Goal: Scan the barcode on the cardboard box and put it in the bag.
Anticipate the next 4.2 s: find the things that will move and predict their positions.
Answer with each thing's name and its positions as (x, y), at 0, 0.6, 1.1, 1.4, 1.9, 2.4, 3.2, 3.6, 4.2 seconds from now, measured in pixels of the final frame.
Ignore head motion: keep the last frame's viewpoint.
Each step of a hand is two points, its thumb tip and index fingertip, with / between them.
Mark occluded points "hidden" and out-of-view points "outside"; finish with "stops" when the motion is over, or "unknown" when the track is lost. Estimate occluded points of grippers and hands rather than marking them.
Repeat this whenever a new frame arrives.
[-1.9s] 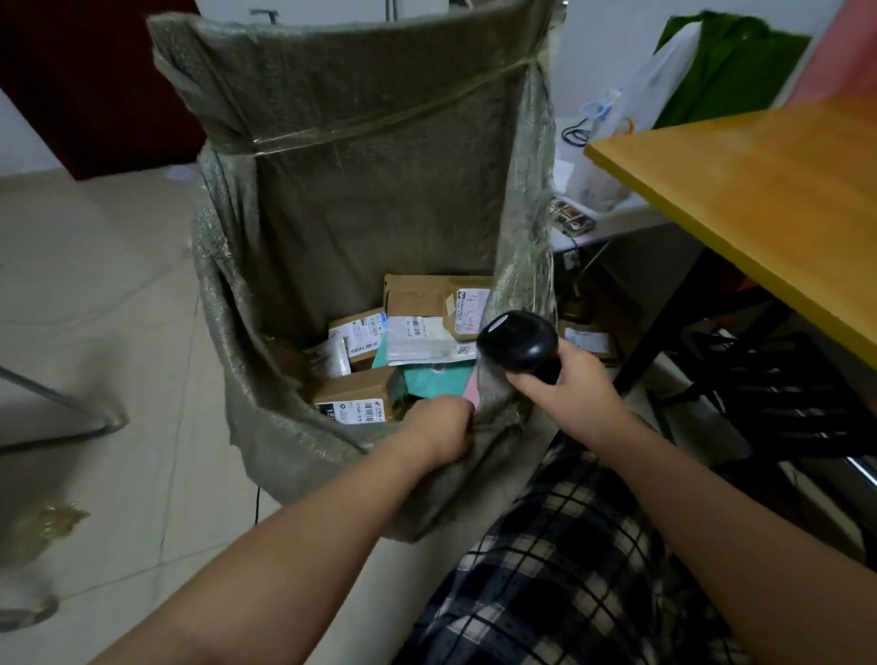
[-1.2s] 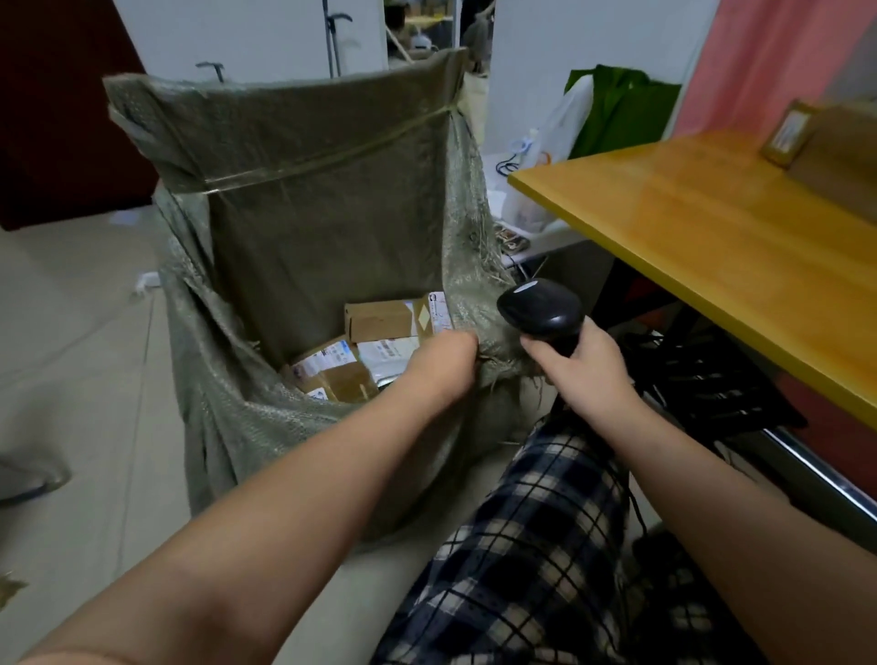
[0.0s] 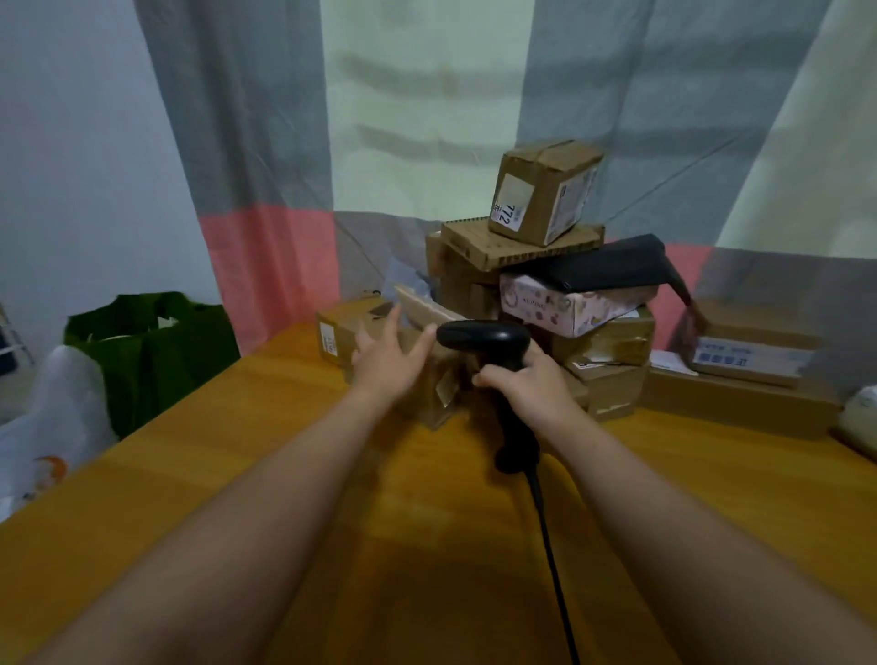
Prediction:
black barcode scanner: (500, 367) (456, 375) (473, 410) (498, 410) (426, 422) (598, 619) outside outside outside
white plastic mailer: (428, 306) (428, 306) (428, 306) (428, 306) (408, 348) (529, 498) (420, 510) (450, 529) (448, 541)
long cardboard box marked 4-2-47: (419, 377) (384, 391) (384, 390) (389, 388) (375, 409) (461, 536) (444, 538) stops
left hand: (432, 322)/(399, 304) (361, 373)/(355, 405) (402, 421)/(390, 389) (367, 389)/(355, 386) (355, 402)/(315, 375) (425, 595)/(356, 529) (377, 502)/(373, 474) (380, 482)/(397, 489) (383, 487)/(370, 515)
right hand: (473, 374)/(487, 339) (432, 372)/(435, 369) (450, 410)/(456, 406) (472, 407)/(477, 403) (406, 428)/(412, 416) (548, 615)/(563, 612) outside outside outside

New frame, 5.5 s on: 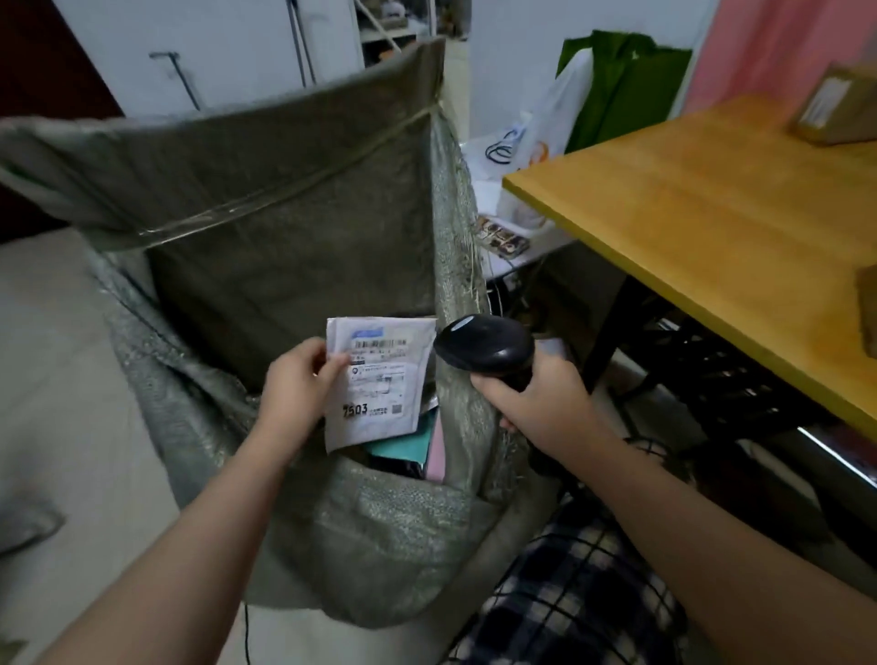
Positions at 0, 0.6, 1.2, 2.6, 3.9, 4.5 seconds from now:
black barcode scanner: (491, 354) (604, 348) outside outside (624, 353) (457, 345)
white plastic mailer: (377, 380) (408, 433) stops
long cardboard box marked 4-2-47: (867, 310) (867, 310) outside outside (462, 275) (349, 344)
left hand: (343, 353)/(336, 366) (457, 338)/(449, 319) outside outside (481, 360)/(421, 298) (329, 387)/(327, 340)
right hand: (471, 371)/(490, 373) (576, 361)/(589, 372) outside outside (588, 378)/(592, 366) (440, 363)/(451, 370)

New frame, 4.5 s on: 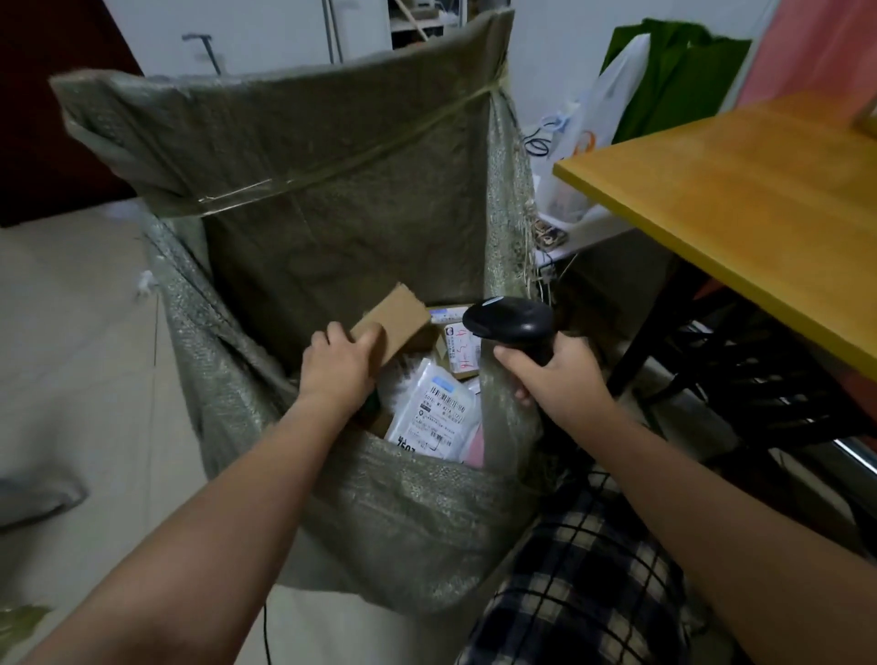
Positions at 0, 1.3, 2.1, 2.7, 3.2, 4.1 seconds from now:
black barcode scanner: (515, 329) hidden outside outside outside hidden
left hand: (372, 369)/(371, 321) outside outside outside outside outside

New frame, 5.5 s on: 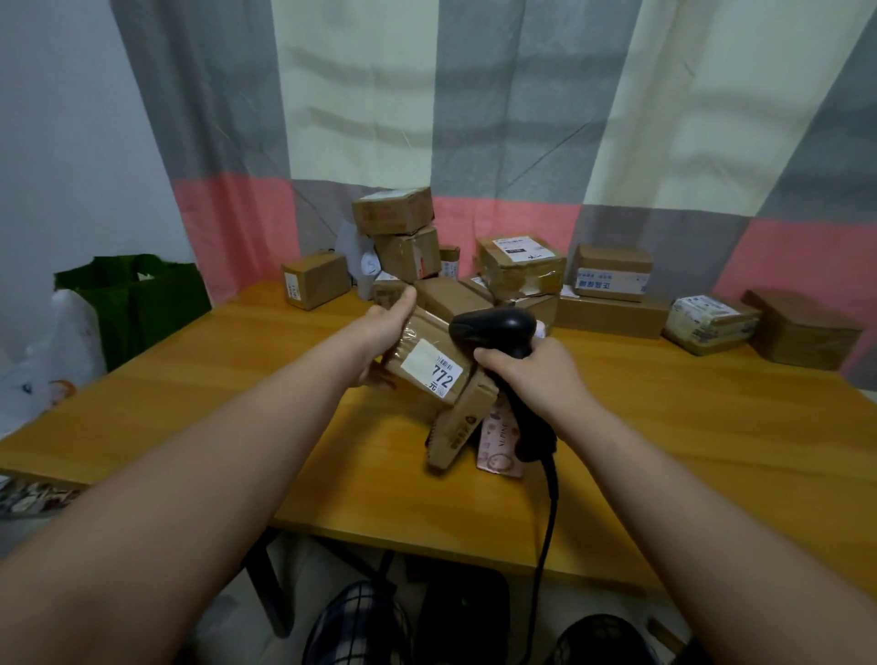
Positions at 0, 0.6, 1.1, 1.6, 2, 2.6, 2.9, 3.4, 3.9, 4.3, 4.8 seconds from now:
black barcode scanner: (507, 357) (514, 355) (452, 452) (456, 493) (361, 518) outside outside (151, 580) (281, 508) (516, 490) (511, 485)
small cardboard box labeled 772: (430, 357) (379, 392) (359, 408) (360, 408) (269, 448) outside outside outside hidden hidden hidden
flat cardboard box with yellow-marked label: (462, 415) (462, 415) (462, 415) (462, 415) (462, 415) (462, 415) (462, 415) (462, 415) (462, 415) (462, 415) (376, 445)
left hand: (411, 285)/(406, 323) (372, 429)/(332, 384) (348, 453)/(303, 382) (354, 451)/(304, 382) (269, 515)/(194, 457) outside outside outside (172, 595)/(159, 544) (435, 487)/(405, 433) (354, 502)/(353, 452)
right hand: (476, 346)/(490, 359) (490, 359)/(510, 359) (417, 461)/(427, 470) (416, 505)/(426, 488) (322, 554)/(328, 549) outside outside (115, 661)/(147, 582) (236, 553)/(266, 523) (489, 485)/(492, 507) (482, 486)/(484, 523)

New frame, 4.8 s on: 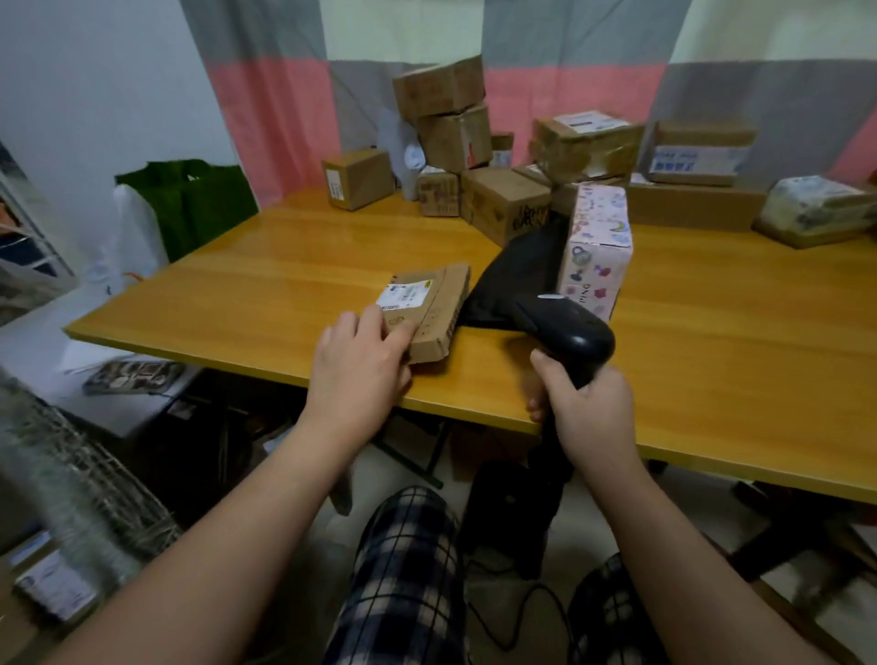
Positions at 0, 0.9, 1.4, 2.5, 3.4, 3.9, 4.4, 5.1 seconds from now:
black barcode scanner: (567, 350) (506, 344) (507, 325) (445, 395) (267, 433) (67, 517) (173, 439) (360, 346)
large gray-green woven sack: (68, 514) (68, 514) (68, 514) (68, 514) (68, 514) (68, 514) outside outside
flat cardboard box with yellow-marked label: (422, 311) (436, 359) (413, 346) (395, 295) (179, 369) outside (43, 569) hidden
left hand: (400, 369)/(399, 322) (412, 346)/(377, 304) (342, 338)/(312, 328) (338, 335)/(323, 318) (145, 459)/(98, 457) outside outside (228, 395)/(180, 350)
right hand: (535, 350)/(536, 387) (470, 361)/(486, 346) (468, 342)/(489, 324) (416, 416)/(423, 429) (244, 478)/(244, 462) (41, 578)/(65, 529) (164, 491)/(181, 436) (321, 373)/(346, 369)

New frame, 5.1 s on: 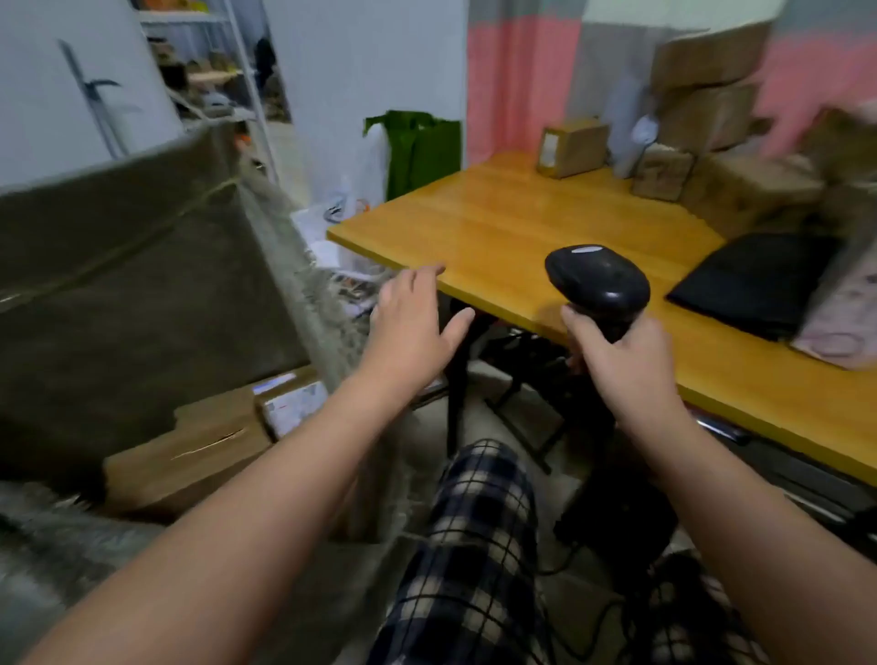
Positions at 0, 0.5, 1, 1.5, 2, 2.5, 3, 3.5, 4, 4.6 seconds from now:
black barcode scanner: (600, 291) outside outside outside outside outside (834, 274) (821, 287) (823, 287) (409, 342)
pink patterned box: (846, 302) (846, 302) (797, 284) (722, 318) (695, 316) (712, 267) (669, 244) (660, 243) (662, 247) (270, 326)
left hand: (471, 304)/(439, 258) outside/(849, 220) (787, 240)/(747, 227) (669, 353)/(695, 305) (721, 299)/(625, 254) (698, 306)/(648, 242) (651, 290)/(631, 191) (650, 287)/(622, 196) (648, 292)/(620, 194) (272, 394)/(180, 329)
right hand: (561, 305)/(572, 311) outside outside outside (863, 309)/(847, 307) outside (776, 274)/(787, 287) (766, 293)/(768, 294) (757, 296)/(771, 299) (389, 377)/(407, 338)

